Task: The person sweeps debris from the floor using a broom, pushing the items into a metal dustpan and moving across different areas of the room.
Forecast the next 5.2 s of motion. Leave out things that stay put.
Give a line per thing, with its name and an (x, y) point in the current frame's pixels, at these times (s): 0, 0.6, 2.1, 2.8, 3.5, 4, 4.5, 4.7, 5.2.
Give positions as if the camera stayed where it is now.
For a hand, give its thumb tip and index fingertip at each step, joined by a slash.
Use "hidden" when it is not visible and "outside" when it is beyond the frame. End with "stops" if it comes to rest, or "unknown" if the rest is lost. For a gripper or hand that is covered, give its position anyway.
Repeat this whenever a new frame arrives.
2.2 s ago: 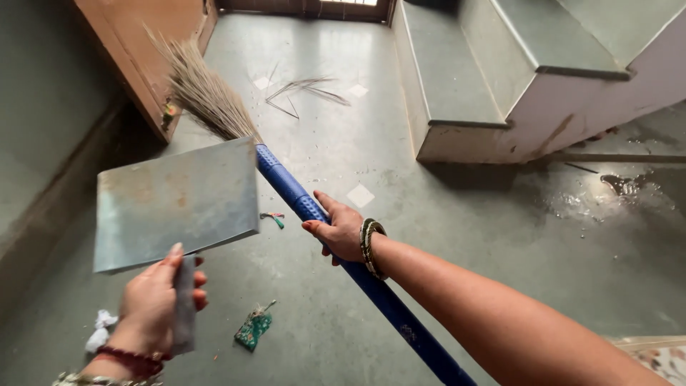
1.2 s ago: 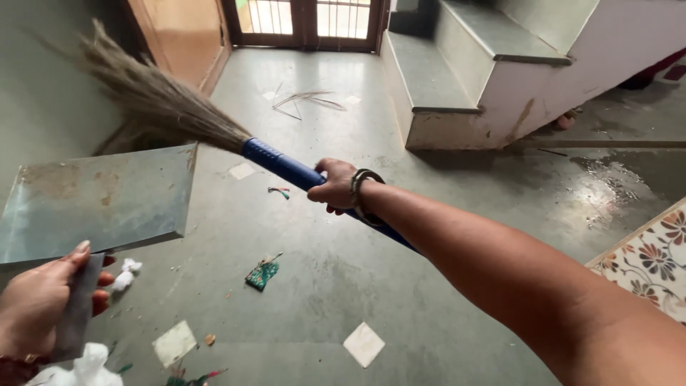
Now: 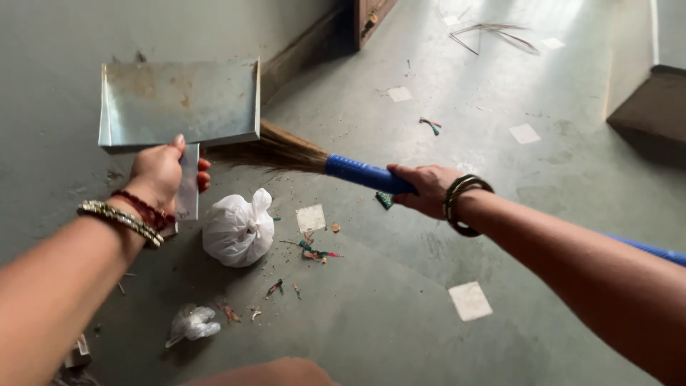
grass broom with blue handle: (386, 181) (395, 174) (344, 245) (349, 218) (343, 227) (339, 275) (314, 291) (297, 314) (323, 284)
metal dustpan: (180, 104) (187, 116) (170, 182) (171, 186) (170, 187) (170, 187) (163, 187) (170, 185) (172, 184)
green and white matchbox: (78, 350) (78, 350) (78, 350) (78, 350) (78, 350) (80, 353) (71, 336) (67, 330) (92, 299)
left hand: (179, 139)/(196, 157) (204, 151)/(226, 162) (193, 209)/(217, 217) (194, 212)/(214, 219) (192, 213)/(215, 220) (193, 210)/(214, 219) (188, 211)/(208, 220) (192, 210)/(211, 220) (194, 209)/(214, 219)
right hand: (392, 200)/(388, 165) (414, 191)/(401, 160) (352, 262)/(333, 235) (358, 236)/(343, 210) (348, 244)/(331, 217) (354, 289)/(329, 263) (322, 306)/(303, 277) (302, 329)/(286, 300) (328, 300)/(313, 271)

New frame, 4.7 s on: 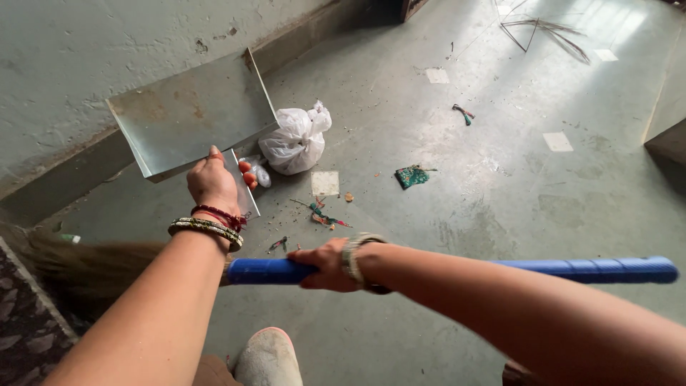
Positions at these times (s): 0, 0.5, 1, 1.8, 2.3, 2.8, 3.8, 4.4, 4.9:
grass broom with blue handle: (300, 271) (331, 248) (295, 267) (338, 268) (358, 245) (421, 196) (401, 274) (409, 198) (407, 181)
metal dustpan: (193, 115) (195, 115) (200, 112) (194, 114) (191, 113) (199, 111) (202, 109) (229, 117) (245, 105)
large knotted white plastic bag: (293, 140) (293, 140) (293, 140) (293, 140) (293, 140) (348, 101) (363, 94) stops
green and white matchbox: (69, 239) (98, 214) (125, 191) hidden hidden (288, 83) (333, 67) stops
left hand: (211, 146)/(228, 161) (213, 146)/(232, 161) (218, 145)/(236, 159) (210, 147)/(229, 158) (206, 148)/(228, 160) (214, 147)/(235, 159) (215, 145)/(238, 158) (226, 153)/(243, 166) (216, 166)/(228, 172)
right hand: (304, 287)/(291, 256) (334, 263)/(322, 234) (297, 285)/(286, 255) (349, 288)/(331, 255) (359, 263)/(348, 234) (417, 208)/(416, 181) (423, 288)/(391, 265) (416, 214)/(397, 188) (410, 198)/(406, 171)

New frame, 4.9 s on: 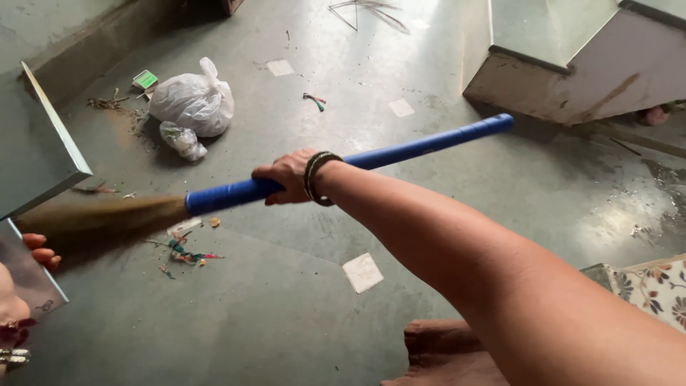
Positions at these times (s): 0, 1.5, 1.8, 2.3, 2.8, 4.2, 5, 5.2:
grass broom with blue handle: (257, 189) (285, 203) (282, 198) (280, 230) (300, 227) (223, 246) (284, 181) (276, 197)
metal dustpan: (27, 150) outside outside outside outside outside outside outside
left hand: (8, 242)/(35, 241) outside/(25, 235) outside/(25, 238) outside/(24, 230) outside/(18, 238) outside outside outside
right hand: (266, 206)/(255, 179) (240, 233)/(222, 213) (240, 228)/(222, 206) (229, 284)/(221, 258) (251, 253)/(255, 233) (156, 273)/(122, 254) (240, 180)/(231, 147) (228, 198)/(218, 178)

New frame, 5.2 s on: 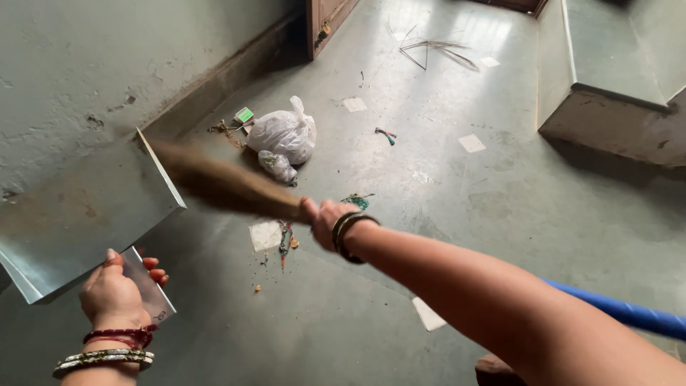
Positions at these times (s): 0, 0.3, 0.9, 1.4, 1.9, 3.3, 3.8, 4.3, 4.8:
grass broom with blue handle: (359, 225) (325, 259) (325, 206) (367, 178) (395, 204) (421, 175) (356, 220) (295, 238) (332, 173)
metal dustpan: (86, 217) (85, 216) (119, 212) (138, 206) (143, 201) (157, 192) (164, 176) (143, 174) (140, 178)
large knotted white plastic bag: (282, 136) (282, 136) (282, 136) (314, 113) (364, 91) stops
small crumpled plastic bag: (278, 165) (278, 165) (278, 165) (297, 167) (329, 148) (362, 117) (353, 119) stops
green and white matchbox: (243, 116) (243, 116) (243, 116) (264, 103) (313, 86) stops
left hand: (107, 252)/(138, 254) (107, 252)/(137, 254) (135, 245)/(161, 249) (155, 237)/(178, 243) (157, 234)/(180, 239) (168, 226)/(189, 232) (177, 212)/(196, 219) (158, 212)/(182, 217) (156, 214)/(180, 221)
right hand: (318, 222)/(308, 204) (272, 283)/(257, 261) (287, 212)/(271, 191) (339, 176)/(341, 159) (357, 202)/(354, 179) (396, 165)/(396, 153) (307, 219)/(292, 196) (240, 250)/(218, 232) (304, 176)/(293, 146)

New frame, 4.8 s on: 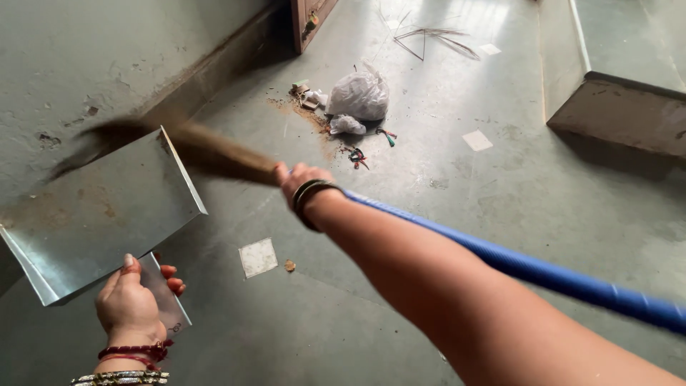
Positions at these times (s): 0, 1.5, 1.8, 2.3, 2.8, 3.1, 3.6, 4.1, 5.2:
grass broom with blue handle: (330, 191) (346, 224) (386, 197) (370, 232) (298, 316) (272, 332) (291, 344) (289, 351) (174, 338)
metal dustpan: (103, 216) (125, 221) (126, 224) (122, 216) (133, 215) (127, 221) (105, 224) (98, 220) outside
left hand: (125, 257)/(156, 260) (142, 261)/(169, 267) (144, 264)/(170, 270) (145, 257)/(170, 265) (151, 255)/(178, 259) (143, 261)/(171, 266) (131, 263)/(160, 268) (126, 261)/(156, 266) outside
right hand: (299, 197)/(284, 162) (305, 235)/(285, 203) (351, 193)/(347, 168) (316, 240)/(303, 211) (244, 354)/(216, 337) (211, 366)/(184, 349) outside/(197, 359) outside outside

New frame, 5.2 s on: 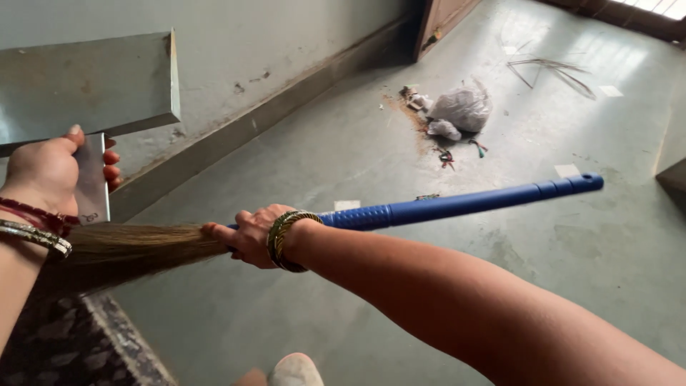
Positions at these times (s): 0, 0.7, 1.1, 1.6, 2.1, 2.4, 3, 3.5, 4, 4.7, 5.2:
grass broom with blue handle: (305, 225) (248, 230) (243, 264) (252, 244) (331, 199) (364, 175) (386, 181) (421, 151) (436, 206) (480, 194) (510, 244)
metal dustpan: (80, 90) outside outside outside outside (2, 144) (146, 94) (279, 81) (312, 111) (315, 126) (314, 118)
left hand: (76, 129)/(102, 145) outside/(15, 207) outside outside/(4, 208) outside/(5, 206) (7, 185)/(44, 198) (142, 125)/(160, 144) (278, 108)/(294, 124) (313, 140)/(326, 156) (314, 152)/(324, 165) (314, 145)/(325, 157)
right hand: (231, 258)/(206, 228) (187, 268)/(161, 241) (161, 298)/(138, 274) (178, 273)/(161, 241) (278, 210)/(272, 188) (321, 185)/(314, 163) (341, 183)/(338, 162) (382, 141)/(390, 127) (387, 196)/(385, 173) (443, 180)/(447, 166) (460, 247)/(449, 221)

